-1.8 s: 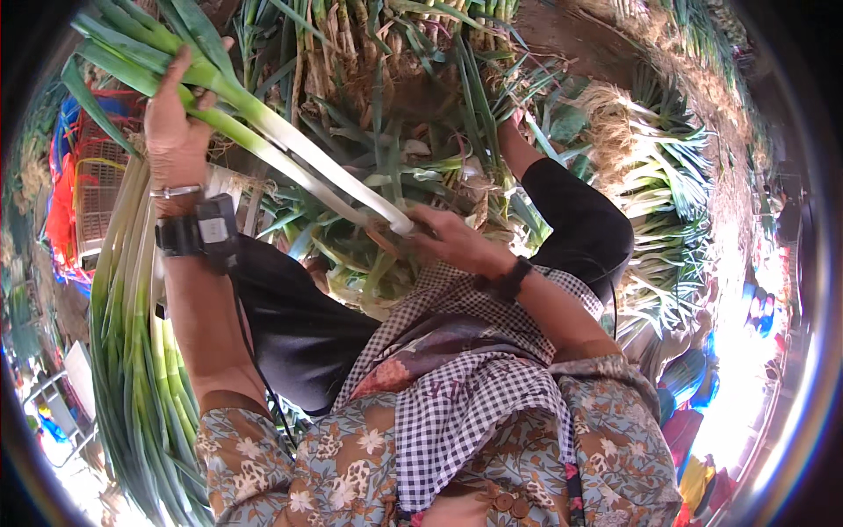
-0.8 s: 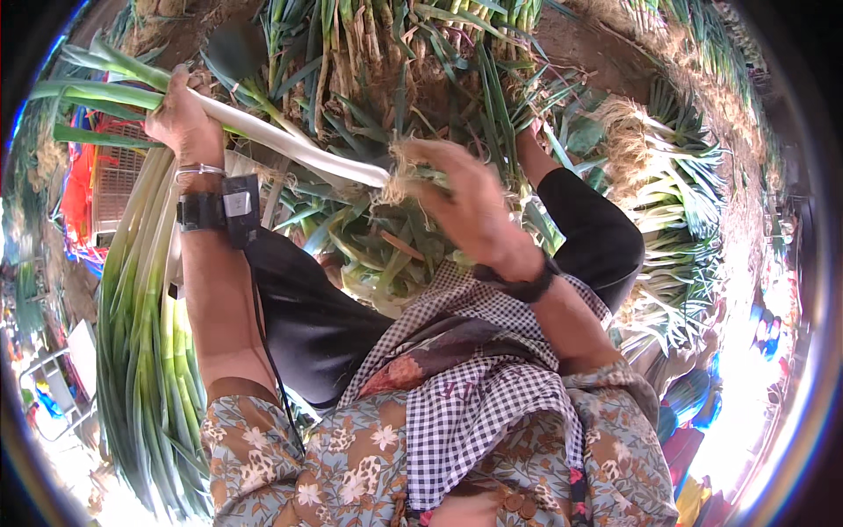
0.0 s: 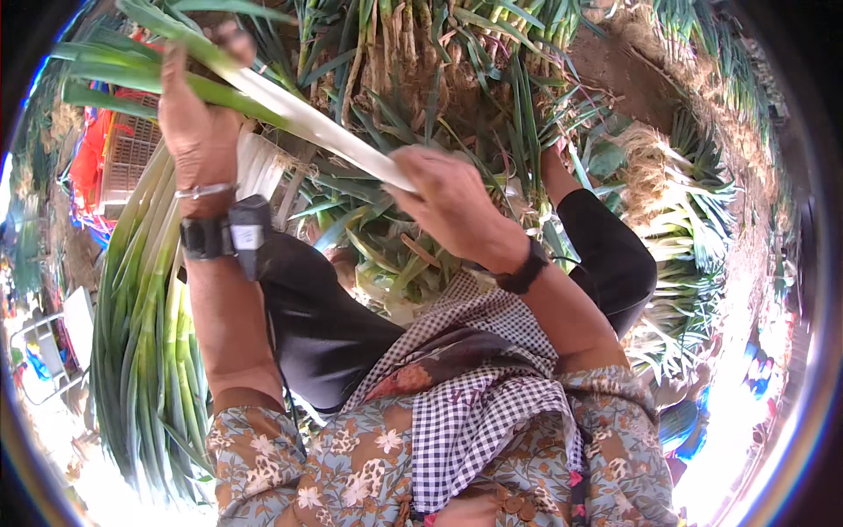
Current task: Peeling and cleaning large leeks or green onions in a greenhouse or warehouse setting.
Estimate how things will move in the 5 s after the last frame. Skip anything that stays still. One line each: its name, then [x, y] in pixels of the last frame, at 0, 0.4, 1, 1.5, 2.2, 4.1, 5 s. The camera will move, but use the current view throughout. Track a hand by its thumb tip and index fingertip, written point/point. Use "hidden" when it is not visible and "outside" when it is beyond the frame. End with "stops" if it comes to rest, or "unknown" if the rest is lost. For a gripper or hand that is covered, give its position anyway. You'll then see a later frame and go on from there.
pair of peeled leeks: [257, 95] [179, 155] [118, 268] [157, 256] [160, 241] hidden hidden
thick leek with a dried leaf: hidden hidden hidden hidden hidden [414, 79] [509, 108]
left hand: [177, 39]/[207, 28] [55, 159]/[71, 116] [102, 387]/[106, 358] [90, 356]/[96, 327] [155, 287]/[150, 250] [339, 6]/[447, 42] [503, 92]/[489, 63]
right hand: [394, 205]/[387, 167] [410, 214]/[400, 186] [170, 115]/[151, 117] [211, 115]/[194, 118] [193, 169]/[198, 170] [423, 177]/[410, 182] [486, 250]/[487, 238]

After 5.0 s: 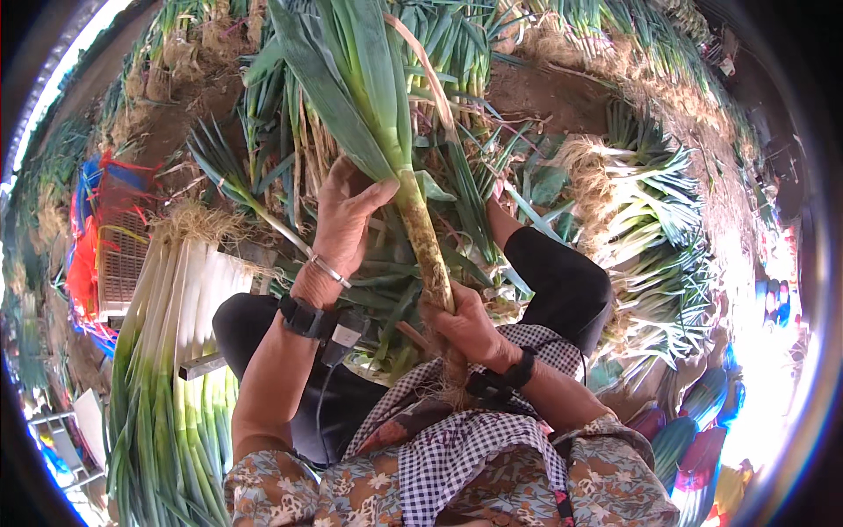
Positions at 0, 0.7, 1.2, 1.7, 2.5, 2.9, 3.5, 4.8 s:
thick leek with a dried leaf: [406, 187] [377, 195] [404, 173] [343, 208] [365, 226] [374, 237] [364, 243] [243, 163]
left hand: [391, 179]/[379, 153] [350, 183]/[341, 163] [340, 169]/[352, 190] [299, 148]/[313, 123] [320, 158]/[331, 147] [331, 162]/[344, 154] [305, 155]/[321, 138] [269, 142]/[265, 151]
right hand: [422, 314]/[423, 302] [392, 292]/[394, 286] [434, 297]/[418, 290] [396, 242]/[376, 233] [385, 236]/[366, 232] [394, 240]/[376, 238] [402, 312]/[403, 307] [323, 310]/[332, 273]

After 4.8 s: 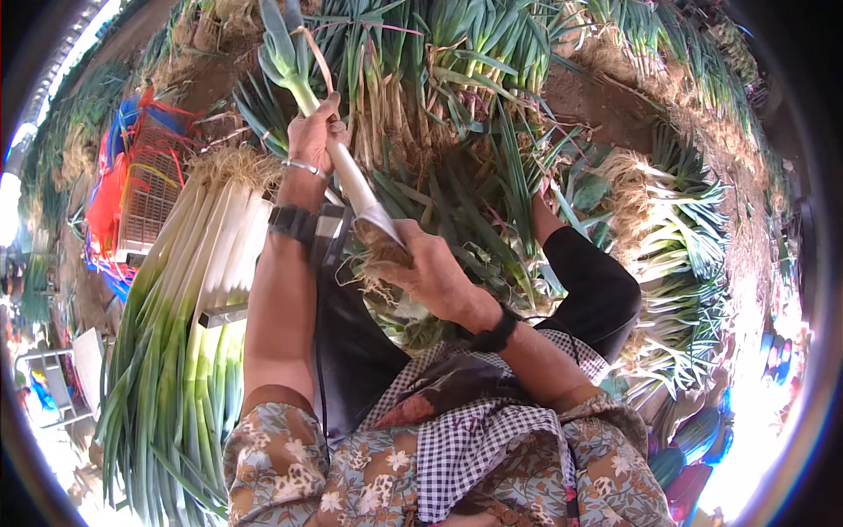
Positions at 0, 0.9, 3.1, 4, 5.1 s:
thick leek with a dried leaf: [314, 112] [332, 95] hidden hidden hidden
long leek with green leaves: hidden hidden hidden [406, 105] [451, 162]
left hand: [339, 98]/[332, 106] [361, 99]/[346, 100] [454, 213]/[454, 206] [408, 194]/[411, 181] [441, 139]/[433, 103]
right hand: [375, 272]/[389, 236] [404, 246]/[416, 226] [608, 179]/[599, 177] [418, 165]/[409, 163] [475, 351]/[473, 343]

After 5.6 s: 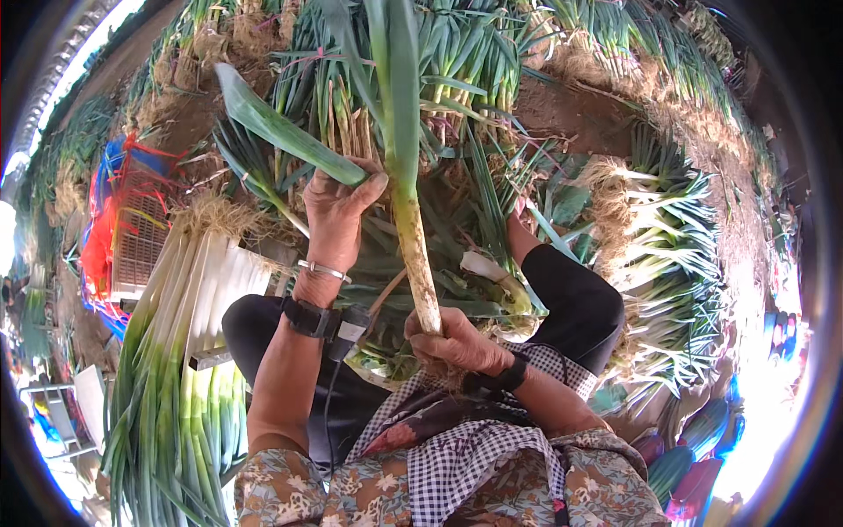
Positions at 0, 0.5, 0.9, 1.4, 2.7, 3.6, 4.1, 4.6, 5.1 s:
long leek with green leaves: [404, 198] [377, 188] [375, 189] [417, 155] [397, 160] [417, 143] [337, 139] [252, 181] [230, 193]
left hand: [382, 185]/[369, 165] [378, 176]/[360, 164] [363, 174]/[358, 167] [488, 358]/[483, 339] [388, 164]/[388, 166] [442, 234]/[437, 222] [312, 140]/[333, 138] [247, 161]/[273, 176] [227, 183]/[250, 180]
right hand: [416, 343]/[409, 337] [424, 315]/[434, 296] [420, 304]/[425, 291] [434, 270]/[444, 255] [414, 295]/[417, 285] [428, 272]/[444, 254] [388, 257]/[383, 250] [338, 259]/[332, 262] [328, 275]/[322, 264]

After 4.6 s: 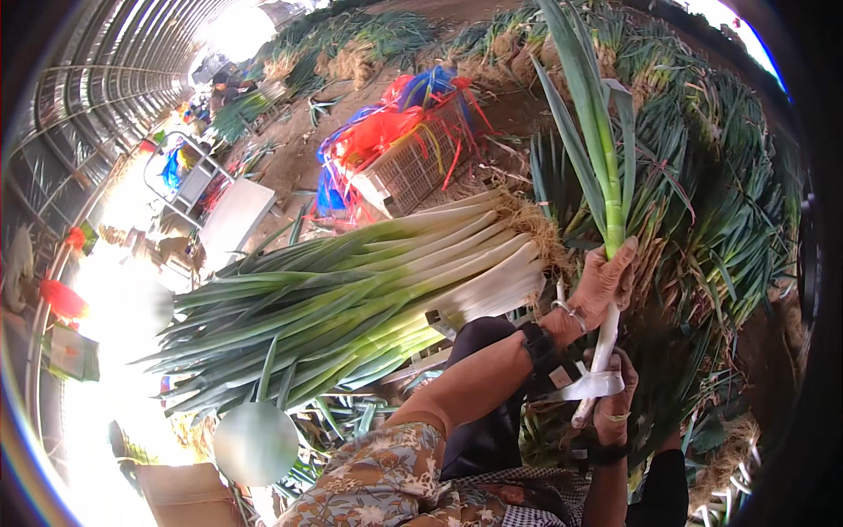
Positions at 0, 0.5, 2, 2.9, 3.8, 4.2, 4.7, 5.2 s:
long leek with green leaves: [615, 250] [604, 246] [596, 259] [628, 274] [604, 252] [646, 275] [547, 244] [393, 268]
left hand: [635, 241]/[634, 265] [606, 236]/[618, 251] [553, 179]/[579, 189] [588, 190]/[608, 199] [579, 187]/[594, 201] [605, 213]/[638, 235] [529, 187]/[538, 189] [314, 290]/[349, 296]
right hand: [615, 359]/[601, 353] [595, 360]/[597, 348] [585, 381]/[601, 374] [597, 391]/[610, 385] [616, 417]/[627, 405] [581, 412]/[586, 406] [592, 393]/[597, 370] [506, 234]/[494, 224]

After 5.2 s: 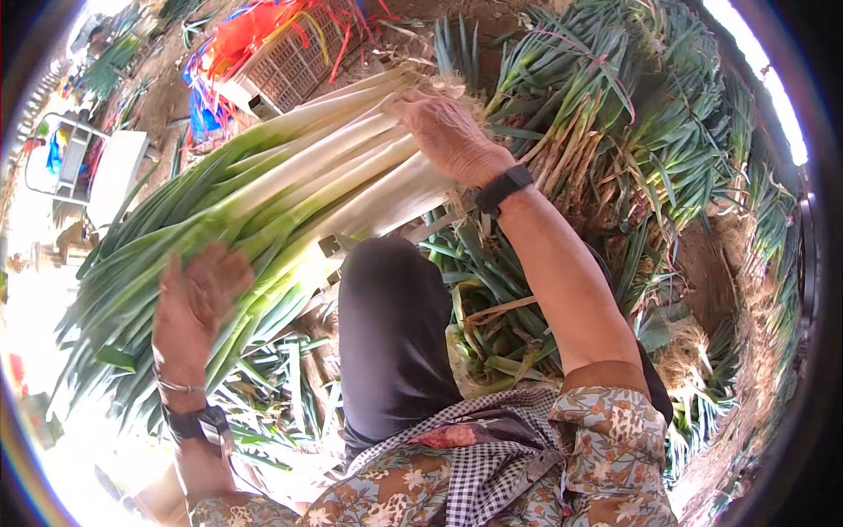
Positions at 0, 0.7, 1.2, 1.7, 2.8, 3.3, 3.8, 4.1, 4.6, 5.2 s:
long leek with green leaves: [257, 195] [275, 216] stops
left hand: [162, 262]/[209, 253] [241, 249]/[246, 206] [262, 246]/[270, 206] [279, 284]/[252, 199] [274, 257]/[271, 220] [259, 257]/[261, 232] [275, 266]/[271, 236] [290, 268]/[273, 228] [224, 342]/[187, 273] [156, 373]/[114, 302]
right hand: [406, 121]/[389, 109] [368, 154]/[370, 153] [370, 153]/[376, 151] [374, 148]/[379, 145] [384, 154]/[380, 145] [379, 150]/[375, 141] [384, 155]/[386, 155] [368, 158]/[374, 156] [373, 157]/[378, 156] [379, 154]/[385, 149]

